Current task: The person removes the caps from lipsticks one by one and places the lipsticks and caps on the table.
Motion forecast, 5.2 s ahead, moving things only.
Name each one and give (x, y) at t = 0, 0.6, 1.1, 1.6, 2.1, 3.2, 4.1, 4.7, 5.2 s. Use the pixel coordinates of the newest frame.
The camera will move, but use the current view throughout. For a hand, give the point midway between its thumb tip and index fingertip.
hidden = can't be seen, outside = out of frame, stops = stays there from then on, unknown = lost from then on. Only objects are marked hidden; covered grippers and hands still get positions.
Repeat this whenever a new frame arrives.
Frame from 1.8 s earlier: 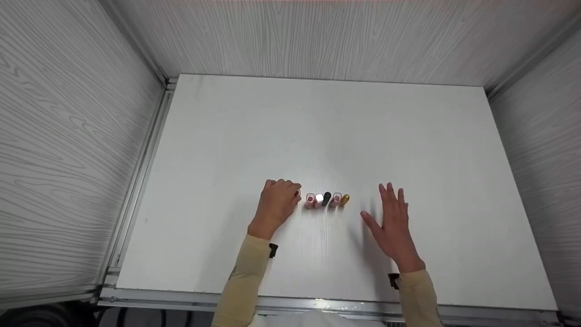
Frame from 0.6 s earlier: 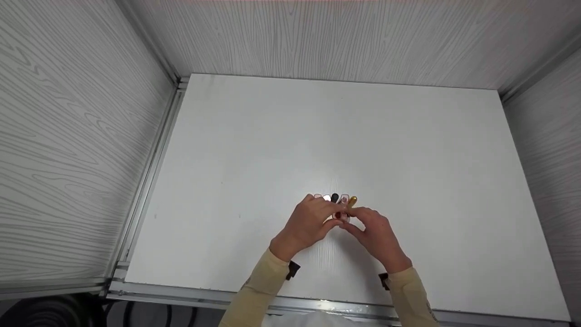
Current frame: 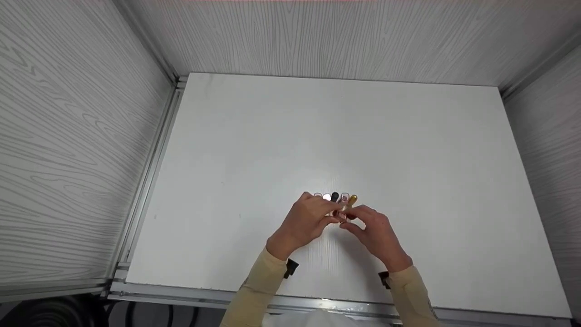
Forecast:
red lipstick with rose-gold tube: (342, 216) (346, 218) (355, 212) (357, 211) (357, 214) (361, 214) (358, 214) (352, 215) (345, 219)
clear pinkish lipstick cap: (335, 213) (334, 211) (313, 197) (303, 192) (292, 186) (281, 187) stops
left hand: (338, 209) (329, 204) (310, 190) (300, 186) (290, 180) (279, 182) (282, 180) (317, 192) (335, 208)
right hand: (338, 217) (344, 217) (352, 213) (354, 212) (354, 214) (357, 214) (356, 214) (350, 215) (344, 218)

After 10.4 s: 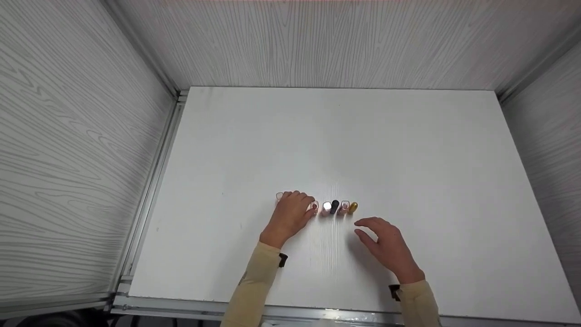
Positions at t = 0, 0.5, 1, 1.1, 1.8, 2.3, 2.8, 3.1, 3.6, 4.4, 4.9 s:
red lipstick with rose-gold tube: (313, 208) (322, 208) (340, 221) (345, 225) (347, 226) (353, 228) (356, 229) (356, 229) (355, 229) (352, 228) (349, 230)
clear pinkish lipstick cap: (314, 206) (322, 206) (340, 220) (344, 224) (342, 224) (319, 196) (303, 192) (302, 196) stops
left hand: (310, 200) (318, 203) (337, 216) (341, 219) (340, 221) (314, 193) (300, 188) (300, 191) (299, 193) (311, 187) (340, 215)

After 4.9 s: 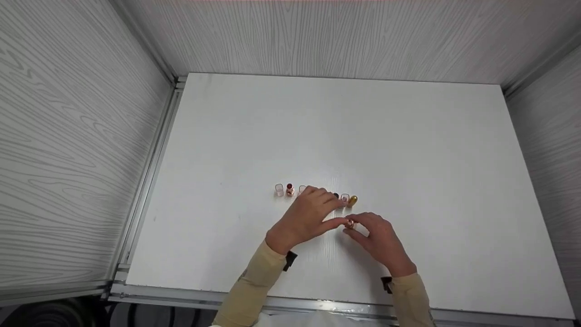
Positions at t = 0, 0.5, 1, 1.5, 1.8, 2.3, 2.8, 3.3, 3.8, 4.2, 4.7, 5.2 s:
red lipstick with rose-gold tube: (349, 223) (346, 223) (346, 220) (321, 186) (314, 179) (315, 188) (315, 189) hidden hidden hidden hidden hidden
red lipstick with rose-gold tube: (325, 203) (325, 203) (325, 203) (325, 203) (325, 203) (325, 203) (325, 203) (325, 203) (325, 200) (326, 200) (349, 216) (349, 218)
clear pinkish lipstick cap: (327, 198) (327, 198) (327, 198) (327, 198) (327, 198) (327, 198) (327, 198) (327, 198) (326, 198) (327, 198) (347, 214) (346, 217)
left hand: (341, 208) (345, 218) (344, 213) (315, 180) (310, 174) (312, 183) (312, 185) (324, 191) (324, 194) (326, 192) (346, 208) (346, 211)

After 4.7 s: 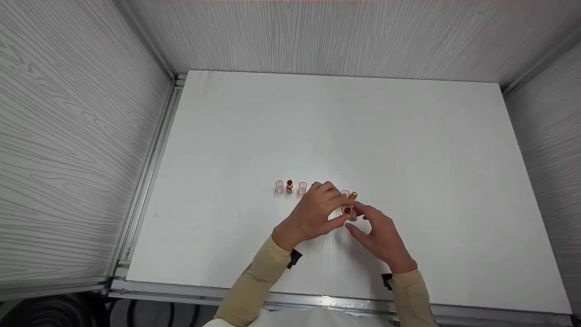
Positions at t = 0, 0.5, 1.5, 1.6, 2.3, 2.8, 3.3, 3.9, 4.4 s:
red lipstick with rose-gold tube: (349, 212) (349, 214) (351, 213) (354, 214) (362, 214) (361, 215) (361, 213) (357, 213) (354, 216)
clear pinkish lipstick cap: (347, 210) (346, 212) (341, 203) (331, 194) (323, 180) (323, 185) (325, 190) stops
left hand: (346, 204) (346, 208) (336, 194) (329, 188) (322, 175) (322, 180) (321, 181) (341, 192) (349, 209)
right hand: (344, 211) (342, 216) (343, 214) (346, 216) (354, 216) (355, 215) (354, 214) (351, 215) (347, 214)

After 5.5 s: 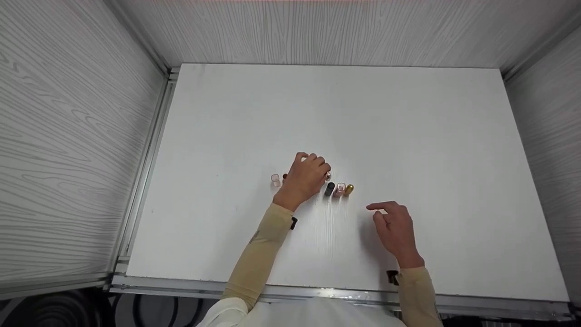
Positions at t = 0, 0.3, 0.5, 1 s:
right hand: (368, 208) (373, 204) (376, 202) (379, 202)

